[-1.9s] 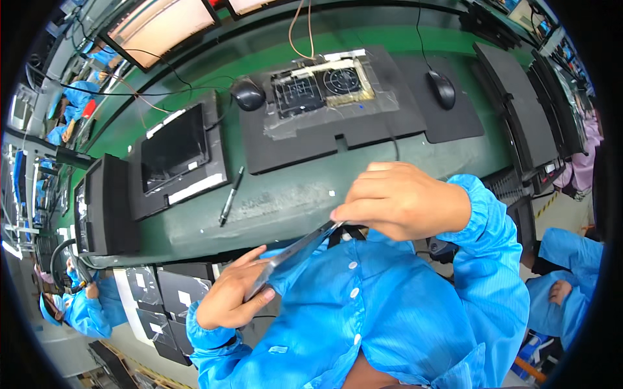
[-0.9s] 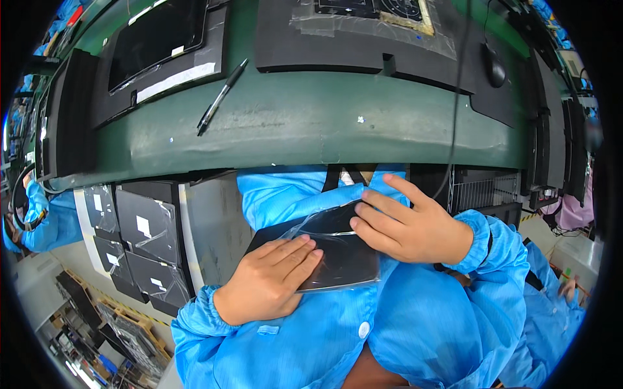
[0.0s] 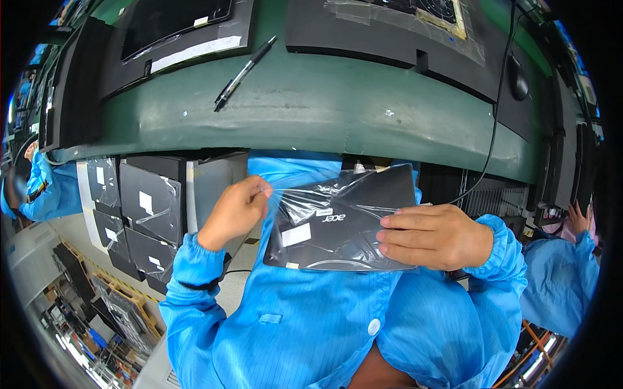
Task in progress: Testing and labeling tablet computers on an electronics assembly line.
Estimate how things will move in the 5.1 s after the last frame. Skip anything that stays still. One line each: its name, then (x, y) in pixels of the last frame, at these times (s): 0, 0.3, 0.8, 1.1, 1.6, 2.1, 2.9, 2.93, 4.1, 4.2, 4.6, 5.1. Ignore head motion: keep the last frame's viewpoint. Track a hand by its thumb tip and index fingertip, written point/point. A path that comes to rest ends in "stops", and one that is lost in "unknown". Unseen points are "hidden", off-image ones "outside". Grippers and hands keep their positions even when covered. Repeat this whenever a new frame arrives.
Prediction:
black tablet in protective film: (341, 222) (343, 220) (341, 221) (362, 238) (426, 75) (419, 18) (419, 10) stops
black pen: (245, 73) (245, 73) (245, 73) (245, 73) (245, 73) (245, 73) hidden hidden (186, 176) (165, 206) (165, 189) (162, 251)
black cable with white plug: (458, 198) (461, 194) (467, 185) (494, 173) (530, 64) (511, 51) (487, 39) stops
left hand: (264, 190)/(264, 192) (251, 181)/(253, 172) (263, 238)/(275, 206) (288, 256)/(292, 258) (333, 122)/(351, 66) (376, 28)/(341, 27) (371, 51)/outside (371, 51)/outside (160, 230)/(144, 233) (170, 260)/(152, 265) (210, 265)/(185, 274) (213, 258)/(185, 270)
right hand: (404, 252)/(386, 244) (408, 247)/(389, 239) (421, 235)/(401, 229) (455, 224)/(436, 221) (517, 88)/(496, 64) (459, 13)/(463, 24) (449, 69)/(455, 37) (449, 68)/(455, 37) (190, 180)/(178, 170) (166, 215)/(158, 205) (165, 200)/(168, 197) (165, 259)/(164, 256)

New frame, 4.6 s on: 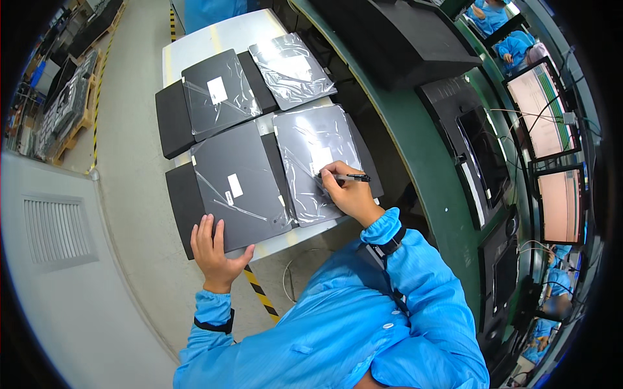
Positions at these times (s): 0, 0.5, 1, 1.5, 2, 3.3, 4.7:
black pen: (345, 177) (282, 198) (285, 191) (389, 222) (392, 241) outside (462, 279)
black foam tray holding two tablets: (271, 178) (271, 178) (271, 178) (272, 179) (267, 147) (427, 158) (427, 158)
black foam tray: hidden hidden hidden hidden hidden outside (372, 203)
left hand: (250, 243)/(222, 220) (262, 245)/(230, 220) (260, 242)/(227, 217) (299, 227)/(290, 198) (286, 193)/(282, 163) (437, 300)/(440, 295) (412, 224)/(430, 197)
right hand: (323, 175)/(322, 174) (254, 200)/(253, 195) (254, 196)/(256, 197) (371, 212)/(361, 206) (381, 237)/(377, 228) outside (458, 285)/(469, 283)

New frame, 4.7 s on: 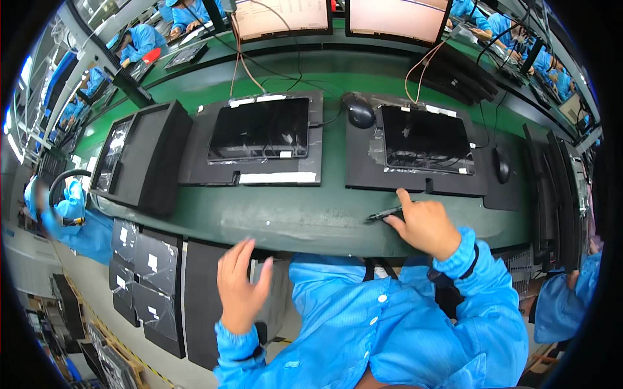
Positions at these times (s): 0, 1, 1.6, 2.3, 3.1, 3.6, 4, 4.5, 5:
black tablet in protective film: (260, 129) (251, 136) (182, 296) (209, 284) stops
black cable with dark plug: (315, 125) (304, 123) (291, 141) (274, 164) stops
left hand: (267, 263)/(249, 239) (247, 164)/(252, 138) (172, 310)/(168, 301) (222, 283)/(206, 273) (350, 226)/(351, 216) stops
right hand: (389, 223)/(398, 206) (301, 139)/(306, 121) (335, 127)/(332, 93) (341, 124)/(349, 100) (554, 233)/(558, 231) (527, 251)/(531, 250) (535, 244)/(535, 248) (533, 243)/(540, 248) (533, 241)/(545, 241)

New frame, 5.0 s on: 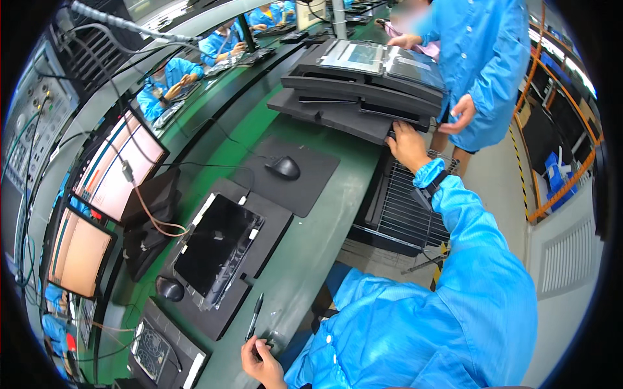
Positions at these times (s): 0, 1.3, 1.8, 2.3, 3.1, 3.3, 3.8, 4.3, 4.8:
black tablet in protective film: hidden hidden (407, 95) (295, 345) outside outside outside outside (172, 386)
black cable with dark plug: (179, 368) (179, 368) (179, 368) (179, 368) (189, 376) outside outside (207, 388) (191, 359)
black foam tray with yellow underside: (331, 116) (331, 116) (343, 81) (331, 105) stops
left hand: (256, 341)/(255, 337) (258, 341)/(256, 336) (259, 341)/(257, 336) (248, 355)/(301, 332) outside outside outside outside (182, 386)/(178, 379)
right hand: (388, 139)/(396, 122) (388, 137)/(393, 124) (435, 96)/(436, 88) (378, 346)/(361, 339) (196, 375)/(191, 372) outside/(198, 388) (214, 388)/(207, 384) (213, 385)/(207, 383) (201, 376)/(182, 371)

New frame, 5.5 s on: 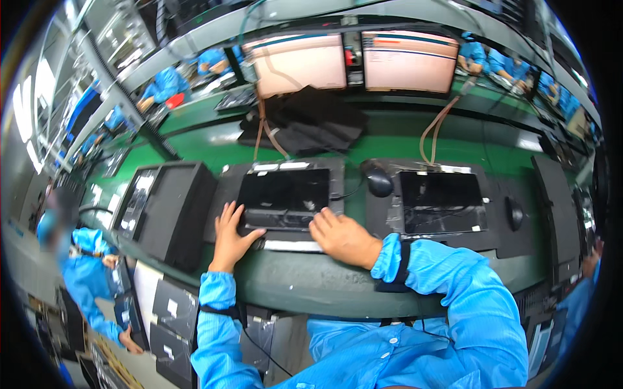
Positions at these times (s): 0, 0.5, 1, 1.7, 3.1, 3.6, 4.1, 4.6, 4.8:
black foam tray with yellow underside: (558, 219) (558, 219) (558, 219) (572, 292) (454, 311) hidden hidden hidden hidden
left hand: (262, 235)/(241, 206) (254, 225)/(236, 199) (272, 238)/(257, 221) (399, 304)/(400, 298) (397, 295)/(397, 295) (407, 310)/(409, 306) (421, 253)/(425, 218) (460, 240)/(457, 242) (460, 224)/(464, 235)
right hand: (323, 237)/(316, 221) (313, 254)/(312, 242) (539, 252)/(558, 232) unknown

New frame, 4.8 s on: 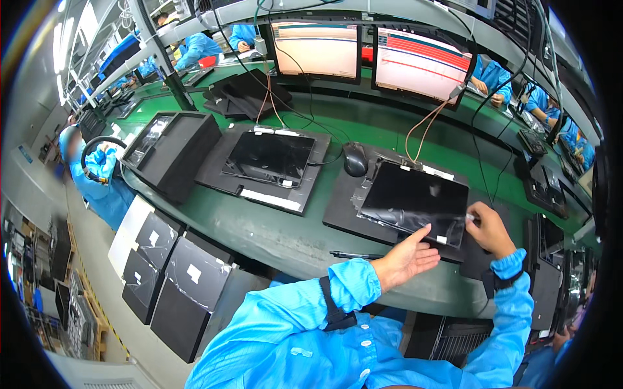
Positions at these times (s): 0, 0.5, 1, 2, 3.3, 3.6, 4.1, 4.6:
black tablet in protective film: (414, 202) (259, 179) (203, 140) (213, 136) (216, 142) stops
black tablet in protective film: (550, 233) (550, 233) (550, 233) (548, 238) (320, 210) (324, 213) (414, 192) (419, 198)
black cable with white plug: (470, 218) (445, 241) (445, 241) (445, 241) (369, 234) (370, 244) (469, 215) (464, 212)
left hand: (429, 226)/(435, 242) (235, 186)/(241, 175) (189, 136)/(190, 133) (228, 150)/(226, 138) (302, 227)/(312, 223) (310, 230)/(318, 227) (414, 251)/(411, 251) (379, 223)/(377, 183)
right hand: (466, 224)/(471, 218) (491, 240)/(506, 224) (486, 243)/(500, 228) (536, 244)/(541, 245) (371, 245)/(374, 233) (370, 251)/(373, 246) (453, 221)/(446, 211) (448, 215)/(446, 220)

